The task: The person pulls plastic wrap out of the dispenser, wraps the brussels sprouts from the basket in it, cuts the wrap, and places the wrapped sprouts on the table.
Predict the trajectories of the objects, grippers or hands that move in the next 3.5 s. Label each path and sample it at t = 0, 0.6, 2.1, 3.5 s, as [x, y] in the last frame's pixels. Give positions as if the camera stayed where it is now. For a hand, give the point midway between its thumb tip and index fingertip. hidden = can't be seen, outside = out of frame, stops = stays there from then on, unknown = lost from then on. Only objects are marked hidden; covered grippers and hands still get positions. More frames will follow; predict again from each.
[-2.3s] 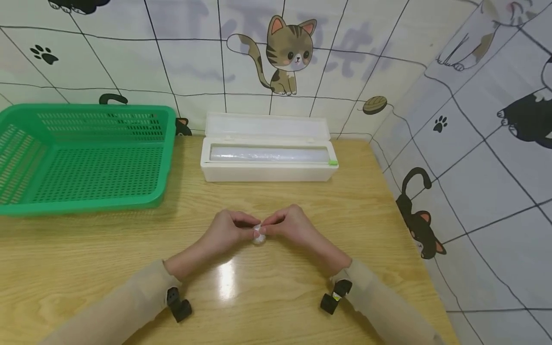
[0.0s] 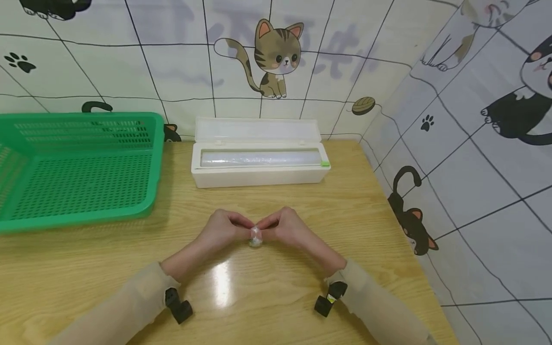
brussels sprout in plastic wrap: [255, 238] [255, 238] [252, 237] [248, 220]
left hand: [259, 231] [259, 232] [255, 227] [247, 220]
right hand: [257, 233] [259, 234] [259, 240] [255, 221]

